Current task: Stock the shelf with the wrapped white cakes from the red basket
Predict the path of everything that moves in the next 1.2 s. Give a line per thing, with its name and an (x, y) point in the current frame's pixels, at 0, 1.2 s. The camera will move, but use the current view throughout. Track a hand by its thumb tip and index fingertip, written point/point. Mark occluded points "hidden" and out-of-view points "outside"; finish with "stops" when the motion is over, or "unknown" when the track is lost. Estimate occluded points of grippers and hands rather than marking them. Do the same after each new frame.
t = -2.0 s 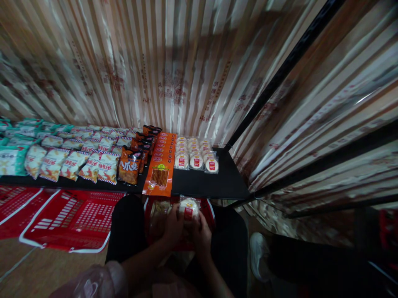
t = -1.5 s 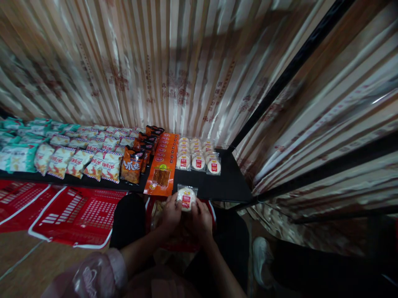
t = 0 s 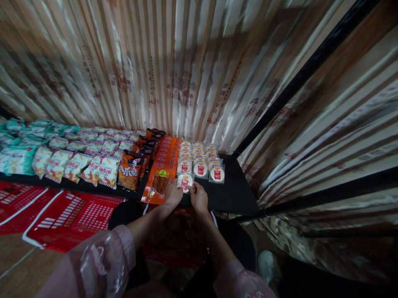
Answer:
wrapped white cake with red label: (185, 183) (185, 173)
right hand: (191, 186)/(191, 183) (190, 178)/(192, 174)

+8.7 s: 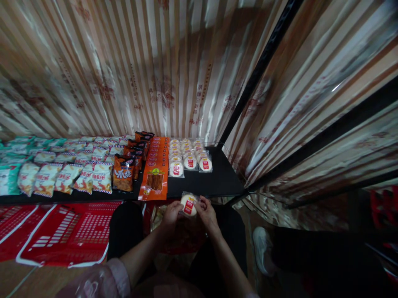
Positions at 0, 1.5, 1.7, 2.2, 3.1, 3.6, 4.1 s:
wrapped white cake with red label: (189, 205) (195, 183) (196, 179) (195, 172) (192, 168) stops
left hand: (184, 205)/(185, 206) (187, 186)/(189, 184) (189, 184)/(190, 181) (188, 178)/(188, 173) (189, 178)/(190, 170) (192, 177)/(192, 171) (193, 180)/(194, 174)
right hand: (195, 202)/(198, 196) (202, 183)/(202, 181) (202, 180)/(202, 176) (200, 173)/(201, 170) (198, 174)/(199, 168) stops

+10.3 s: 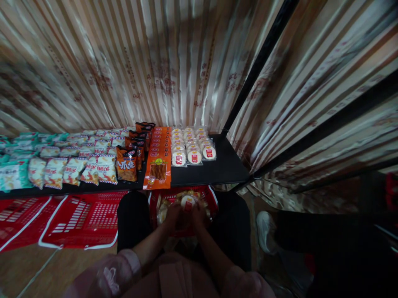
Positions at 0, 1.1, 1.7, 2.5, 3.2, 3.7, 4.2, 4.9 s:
wrapped white cake with red label: (188, 204) (193, 195) (196, 189) (204, 178) (213, 166) (214, 160) (213, 156) (213, 156)
left hand: (185, 208)/(186, 205) (185, 198)/(186, 195) (187, 192)/(189, 188) (195, 182)/(198, 178) (206, 174)/(208, 167) (209, 169)/(210, 162) (210, 166)/(212, 161) (211, 169)/(215, 162)
right hand: (196, 204)/(194, 199) (204, 195)/(204, 188) (204, 190)/(204, 183) (210, 180)/(212, 175) (216, 169)/(219, 165) (217, 164)/(219, 158) (216, 160)/(217, 155) (216, 160)/(216, 156)

